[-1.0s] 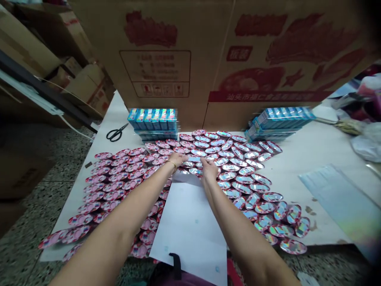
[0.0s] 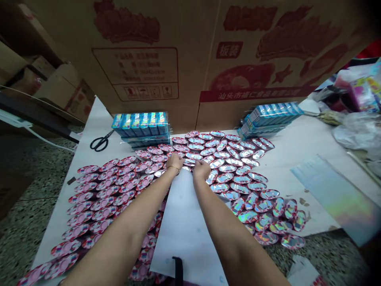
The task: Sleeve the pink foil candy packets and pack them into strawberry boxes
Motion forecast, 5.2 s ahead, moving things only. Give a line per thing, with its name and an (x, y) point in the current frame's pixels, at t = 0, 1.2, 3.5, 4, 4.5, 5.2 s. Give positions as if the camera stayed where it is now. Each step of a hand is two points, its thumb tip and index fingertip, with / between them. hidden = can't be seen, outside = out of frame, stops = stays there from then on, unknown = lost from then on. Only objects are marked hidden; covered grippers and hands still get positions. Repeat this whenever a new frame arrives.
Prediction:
holographic sticker sheet: (338, 197) (338, 197) (338, 197) (338, 197) (379, 207) outside

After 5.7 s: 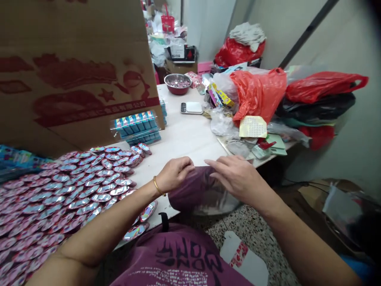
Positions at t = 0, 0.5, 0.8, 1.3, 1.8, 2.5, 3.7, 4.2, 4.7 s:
holographic sticker sheet: (201, 191) (189, 200) (196, 200) (193, 198) (211, 202) (201, 205) (188, 199) (186, 196) (206, 190)
left hand: (194, 167)/(192, 173) (177, 182)/(183, 179) (179, 208)/(183, 196) (168, 203)/(166, 206) (206, 201)/(213, 187) (216, 212)/(218, 200) (211, 191)/(208, 193) (208, 184)/(207, 187) (203, 192)/(202, 176)
right hand: (213, 173)/(208, 165) (184, 192)/(197, 180) (184, 206)/(200, 191) (208, 211)/(221, 191) (217, 212)/(232, 199) (231, 218)/(248, 211) (248, 206)/(242, 180) (248, 190)/(242, 178) (253, 180)/(249, 181)

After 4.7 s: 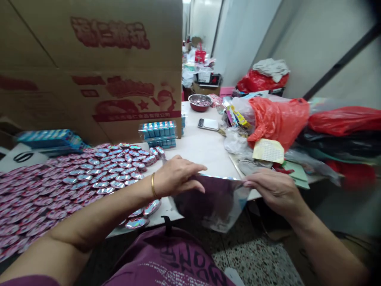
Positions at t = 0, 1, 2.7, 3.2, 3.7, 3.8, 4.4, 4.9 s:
holographic sticker sheet: (208, 200) (156, 196) (187, 181) (202, 170) (147, 193) (119, 200) outside outside
holographic sticker sheet: hidden hidden (197, 185) (156, 180) stops
left hand: (201, 184)/(203, 172) (169, 172)/(174, 167) (173, 174)/(173, 175) (170, 166)/(163, 163) (130, 178)/(138, 179) (103, 180)/(117, 183) outside outside
right hand: (247, 184)/(244, 186) (185, 175)/(184, 172) unknown

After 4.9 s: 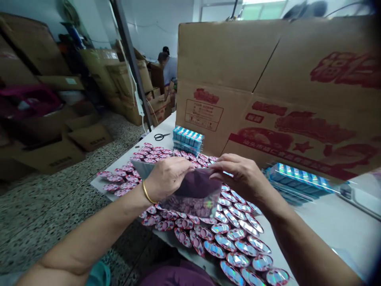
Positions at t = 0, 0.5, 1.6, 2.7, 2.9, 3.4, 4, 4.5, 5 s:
holographic sticker sheet: (186, 191) (174, 188) (156, 196) (158, 194) (158, 193) (168, 179) (168, 179) (168, 179) (165, 185)
small holographic sticker strip: hidden hidden hidden (183, 175) (184, 173) (195, 161) (214, 156) (215, 157) (212, 154)
left hand: (193, 170)/(195, 173) (154, 167)/(160, 165) (185, 185)/(184, 186) (183, 176)/(181, 179) (183, 171)/(185, 172) (193, 160)/(193, 162) (210, 155)/(210, 157) (210, 156)/(209, 156) (177, 168)/(178, 164)
right hand: (211, 173)/(209, 172) (209, 161)/(212, 169) (189, 187)/(188, 186) (185, 181)/(183, 182) (190, 174)/(189, 177) (198, 163)/(199, 167) (220, 158)/(219, 159) (219, 159)/(220, 158) (212, 161)/(212, 162)

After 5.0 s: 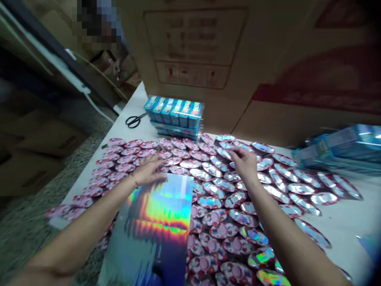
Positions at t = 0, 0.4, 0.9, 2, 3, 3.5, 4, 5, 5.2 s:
holographic sticker sheet: (152, 230) (148, 239) (146, 240) (180, 218) (180, 218) (180, 218) (176, 230) (174, 219) (174, 219)
small holographic sticker strip: hidden hidden (185, 191) (210, 153) (208, 140) hidden hidden hidden hidden
left hand: (170, 177)/(170, 167) (166, 183)/(163, 176) (165, 180)/(166, 173) (205, 147)/(203, 149) (202, 135)/(201, 136) (191, 157)/(192, 151) (180, 178)/(180, 170) (200, 145)/(199, 147) (202, 143)/(200, 145)
right hand: (228, 152)/(225, 151) (183, 185)/(183, 178) (192, 186)/(190, 188) (217, 154)/(217, 158) (214, 144)/(212, 145) (215, 157)/(213, 155) (193, 180)/(189, 176) (214, 153)/(213, 155) (215, 152)/(212, 154)

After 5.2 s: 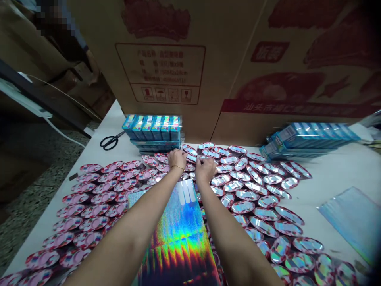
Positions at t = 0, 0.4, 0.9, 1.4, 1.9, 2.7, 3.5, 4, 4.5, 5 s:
holographic sticker sheet: (173, 237) (173, 237) (171, 256) (169, 264) (160, 266) (166, 252) (160, 263) (159, 269) (164, 261) (164, 261)
small holographic sticker strip: hidden hidden hidden (172, 190) (180, 191) (185, 167) hidden hidden hidden hidden
small holographic sticker strip: hidden hidden hidden hidden hidden hidden hidden (168, 200) (177, 179) (179, 177)
left hand: (187, 153)/(186, 155) (181, 156)/(181, 155) (165, 193)/(164, 187) (166, 190)/(164, 191) (168, 186)/(171, 186) (179, 161)/(178, 163) (158, 196)/(156, 190) (158, 194)/(159, 190) (172, 180)/(173, 183) (171, 178)/(170, 178)
right hand: (201, 159)/(199, 161) (205, 162)/(203, 160) (177, 191)/(175, 188) (178, 194)/(175, 187) (189, 188)/(189, 192) (193, 164)/(193, 169) (172, 192)/(169, 185) (175, 194)/(175, 199) (185, 177)/(186, 180) (188, 174)/(189, 173)

